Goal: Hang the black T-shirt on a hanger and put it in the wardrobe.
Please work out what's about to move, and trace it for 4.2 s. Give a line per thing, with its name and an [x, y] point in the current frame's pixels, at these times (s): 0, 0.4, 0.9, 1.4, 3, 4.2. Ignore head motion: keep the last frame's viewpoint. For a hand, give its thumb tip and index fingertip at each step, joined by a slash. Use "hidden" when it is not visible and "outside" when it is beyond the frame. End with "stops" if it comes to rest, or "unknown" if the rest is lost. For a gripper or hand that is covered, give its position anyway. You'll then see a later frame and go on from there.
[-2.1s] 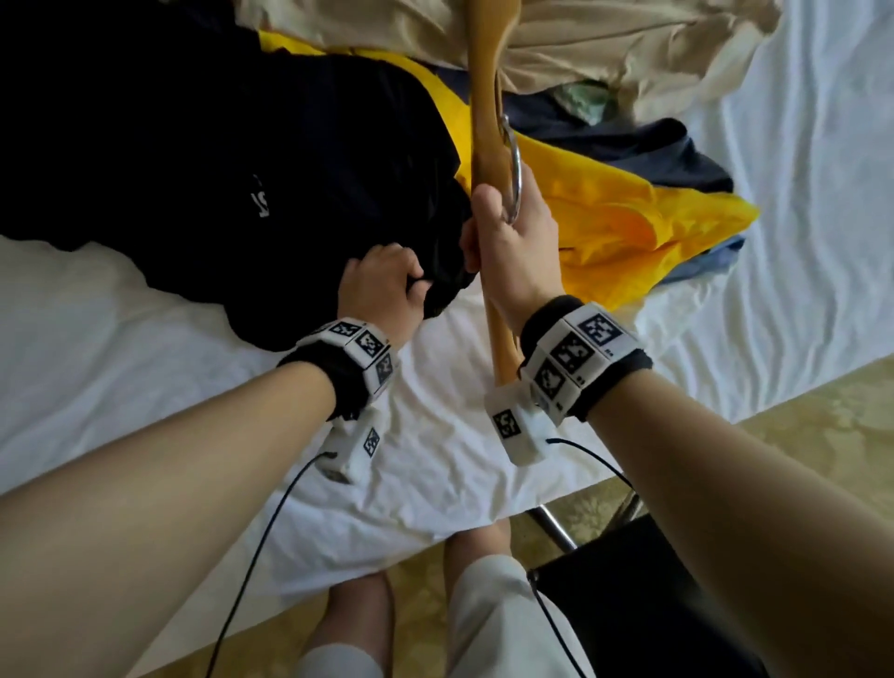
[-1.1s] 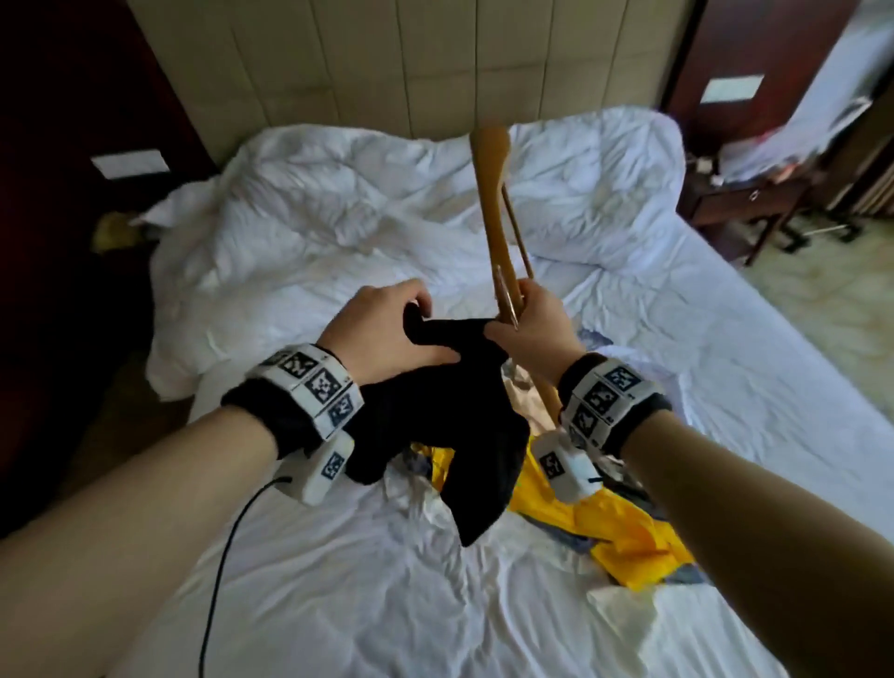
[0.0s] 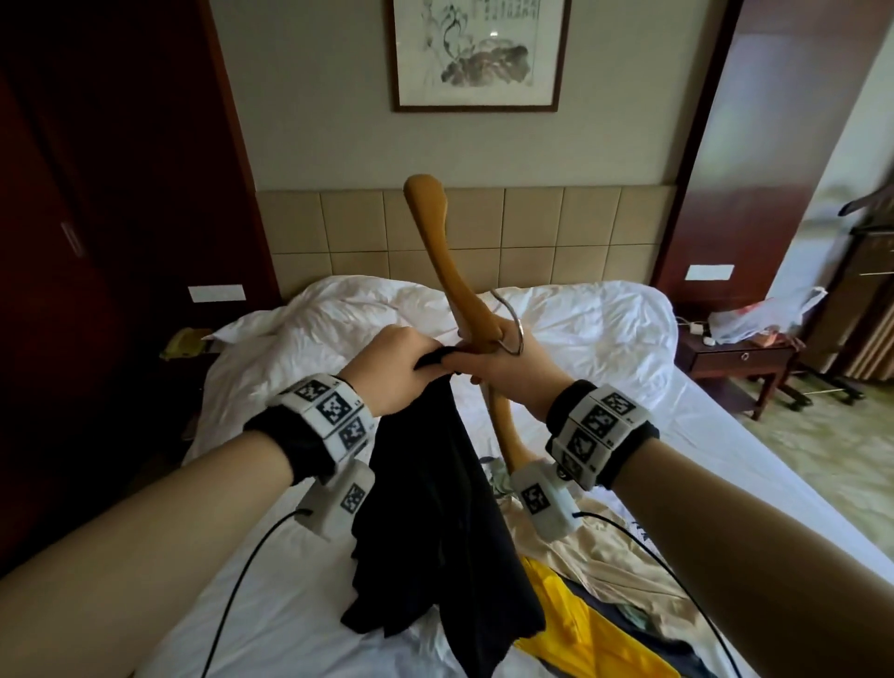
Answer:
black T-shirt: [433, 510] [405, 503] [391, 523] [423, 535] [433, 550] [368, 535]
wooden hanger with wooden bar: [479, 328] [469, 354] [452, 372] [481, 347] [493, 390] [509, 305]
left hand: [451, 365]/[451, 369] [424, 335]/[451, 330] [381, 335]/[400, 327] [379, 424]/[422, 402] [385, 469]/[384, 484] [312, 427]/[321, 424]
right hand: [445, 359]/[463, 353] [438, 387]/[442, 371] [430, 409]/[432, 395] [461, 378]/[464, 360] [474, 416]/[489, 408] [472, 336]/[468, 292]

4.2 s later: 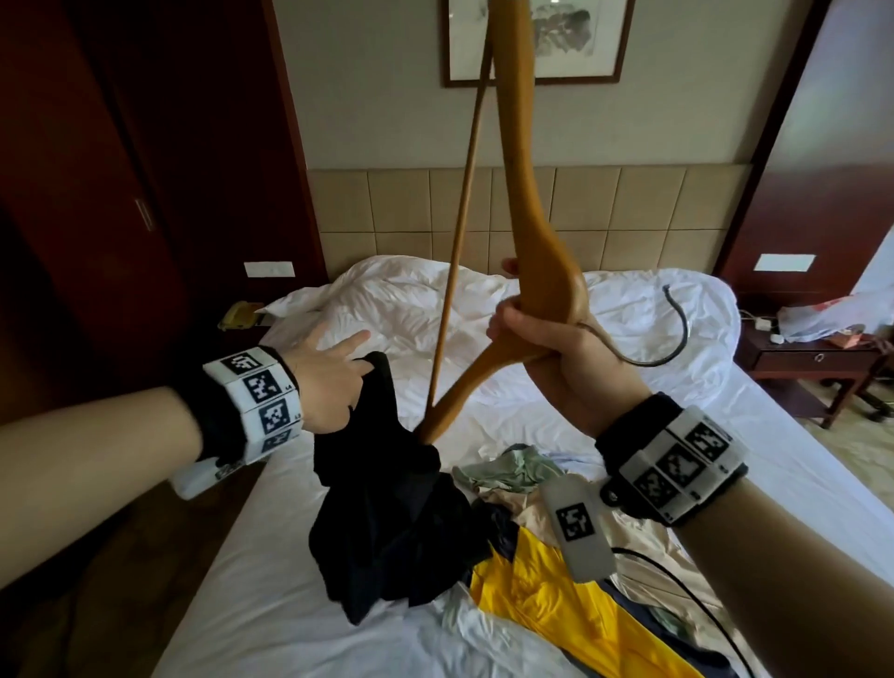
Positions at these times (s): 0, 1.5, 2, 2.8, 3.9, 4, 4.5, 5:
black T-shirt: [391, 510] [454, 515] [458, 529] [465, 520] [257, 636] outside outside hidden
wooden hanger with wooden bar: [545, 287] [545, 417] [526, 413] [461, 347] [62, 529] outside hidden hidden
left hand: [341, 400]/[351, 398] [297, 375]/[327, 376] [397, 361]/[425, 368] [427, 373]/[403, 370] [29, 571]/[7, 568] outside unknown
right hand: [503, 317]/[502, 272] [536, 387]/[547, 440] [500, 383]/[527, 430] [545, 389]/[556, 395] [146, 576]/[183, 554] outside/[54, 627] unknown

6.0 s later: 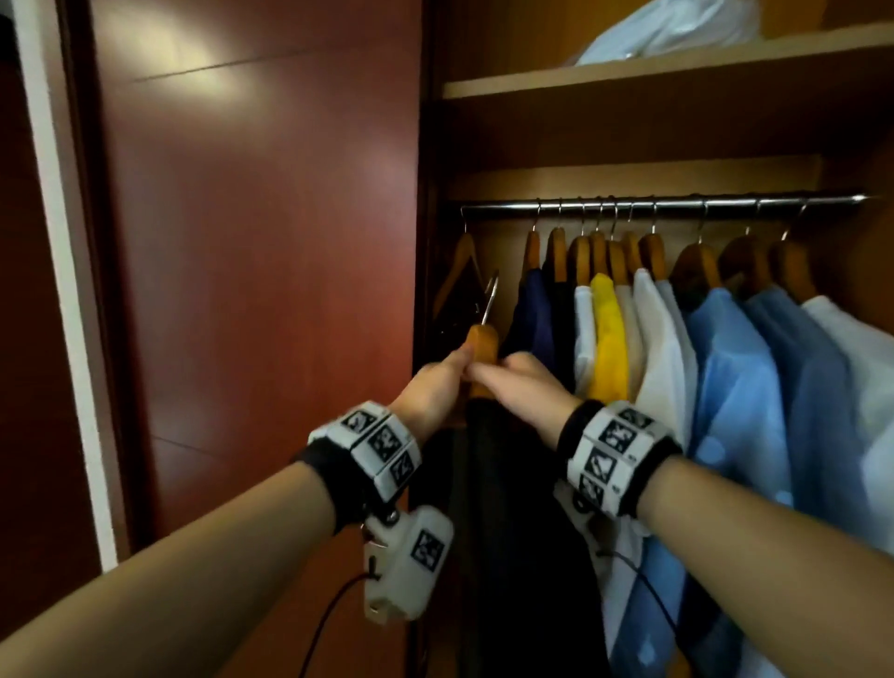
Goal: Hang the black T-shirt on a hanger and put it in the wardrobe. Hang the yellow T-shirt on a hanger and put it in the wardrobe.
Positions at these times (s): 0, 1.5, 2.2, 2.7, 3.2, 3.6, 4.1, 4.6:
black T-shirt: [524, 559] [515, 379] [515, 379] [515, 379] hidden hidden hidden hidden
wooden hanger with wooden bar: [482, 350] [492, 248] [492, 248] [492, 248] hidden hidden hidden hidden
wooden hanger with metal clips: [464, 263] [467, 237] [488, 271] [659, 421] hidden hidden hidden hidden
left hand: [473, 343]/[487, 368] [472, 280]/[467, 281] [490, 316]/[493, 317] [654, 428]/[651, 378] unknown
right hand: [453, 364]/[466, 386] [480, 267]/[493, 288] [478, 295]/[487, 312] [675, 542]/[706, 577] unknown

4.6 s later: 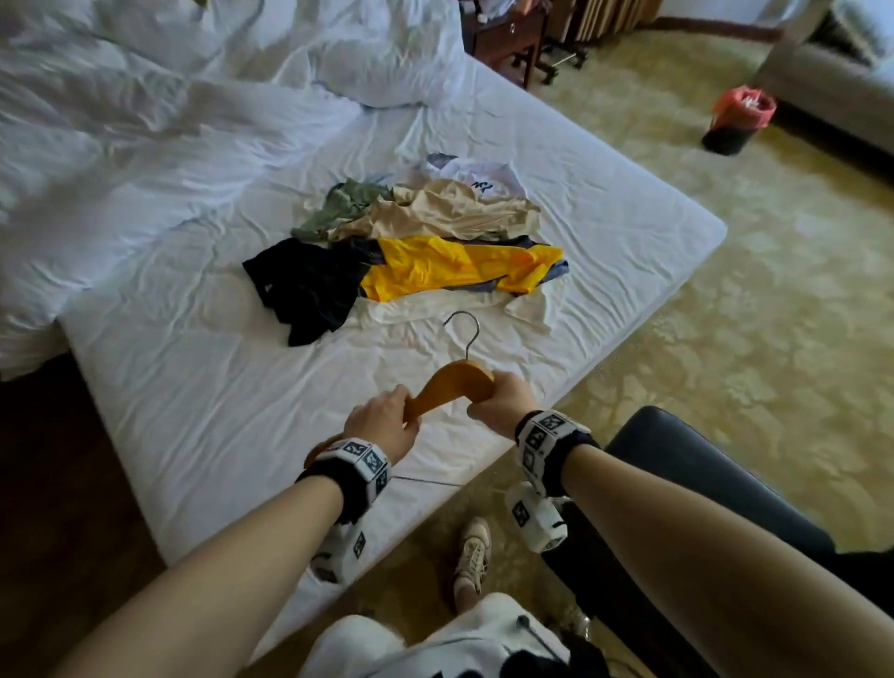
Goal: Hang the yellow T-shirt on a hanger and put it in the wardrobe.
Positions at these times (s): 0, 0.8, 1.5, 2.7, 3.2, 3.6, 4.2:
yellow T-shirt: [454, 266] [454, 266] [456, 264] [472, 190] [412, 98] [391, 82] [372, 83]
wooden hanger with metal clips: [458, 382] [501, 237] [541, 230] [489, 139] [441, 12] outside outside
left hand: [420, 413]/[411, 407] [448, 263]/[444, 235] [471, 256]/[470, 259] [466, 137]/[464, 144] outside outside outside
right hand: [471, 414]/[476, 401] [498, 218]/[494, 248] [531, 220]/[535, 237] [477, 156]/[490, 144] [445, 35]/[444, 17] outside outside

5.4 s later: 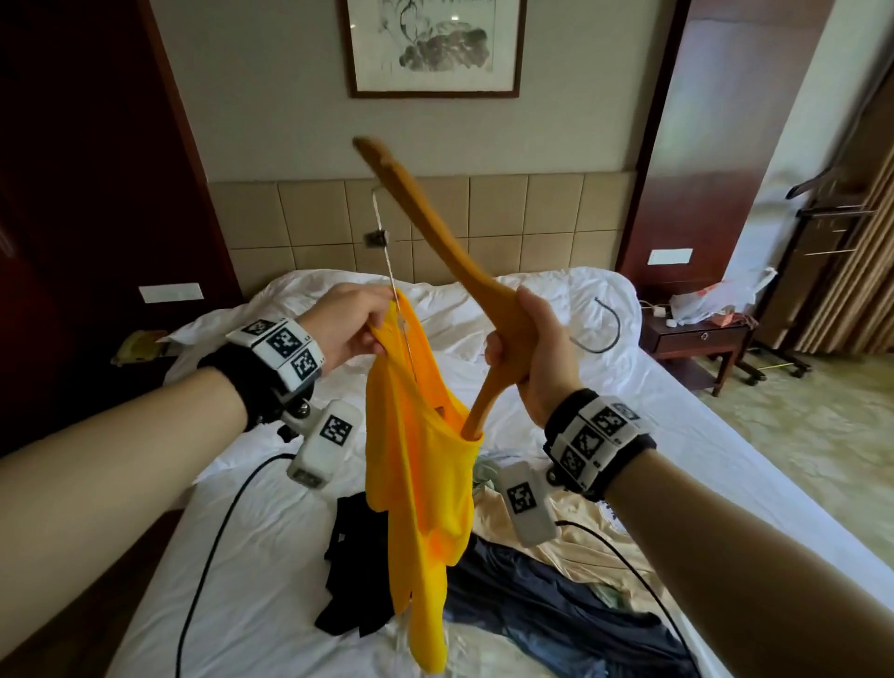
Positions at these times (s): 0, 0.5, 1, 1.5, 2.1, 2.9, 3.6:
yellow T-shirt: [419, 468] [419, 470] [413, 466] [442, 506] [371, 538] outside hidden
wooden hanger with metal clips: [511, 324] [515, 364] [487, 364] [450, 368] [400, 384] outside hidden
left hand: [378, 326]/[398, 306] [313, 362]/[342, 330] [270, 339]/[312, 340] [356, 360]/[388, 354] [343, 422]/[345, 412] outside unknown
right hand: [515, 290]/[494, 318] [509, 340]/[498, 366] [473, 343]/[482, 383] [409, 352]/[437, 385] [420, 435]/[433, 432] outside unknown

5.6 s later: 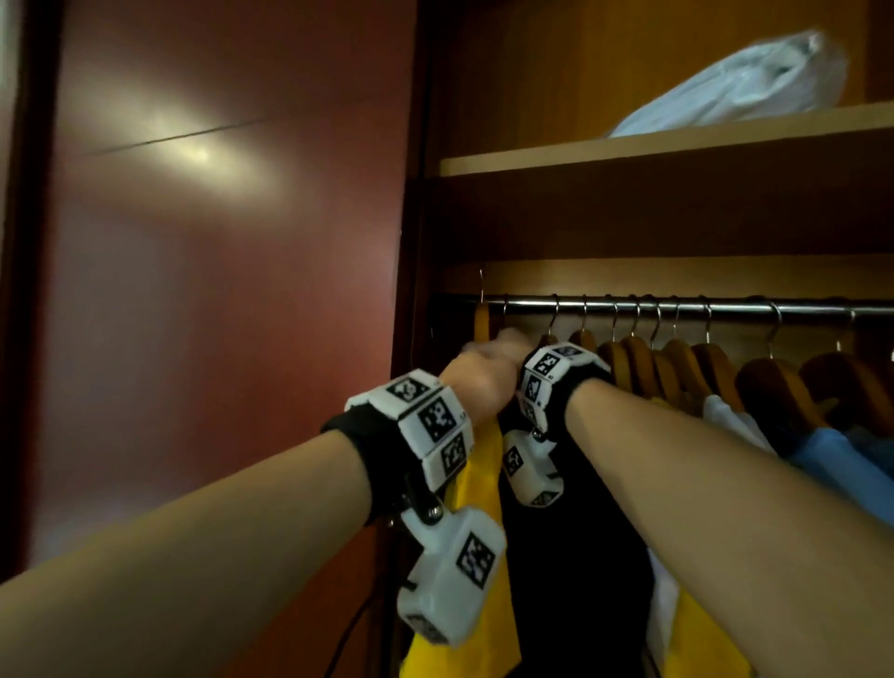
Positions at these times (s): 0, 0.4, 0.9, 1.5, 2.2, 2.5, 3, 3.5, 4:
yellow T-shirt: [472, 517] [466, 531] [455, 570] [455, 570] [455, 570] [455, 570] hidden hidden hidden
wooden hanger with metal clips: [482, 324] [477, 343] [477, 356] [477, 356] [477, 356] [477, 356] hidden hidden hidden
red-brown sliding wardrobe door: [223, 322] [223, 322] [223, 322] [207, 491] [212, 517] [206, 499] [283, 484] [415, 498] [555, 539]
left hand: [498, 364]/[499, 372] [497, 406]/[476, 367] [442, 534]/[443, 520] [414, 603]/[383, 583] [443, 610]/[395, 598] [445, 594]/[393, 593] [554, 635]/[497, 622] outside outside
right hand: [468, 350]/[482, 354] [454, 360]/[482, 352] [443, 410]/[464, 436] outside/[379, 604] outside/[372, 633] outside/[367, 644] outside outside outside

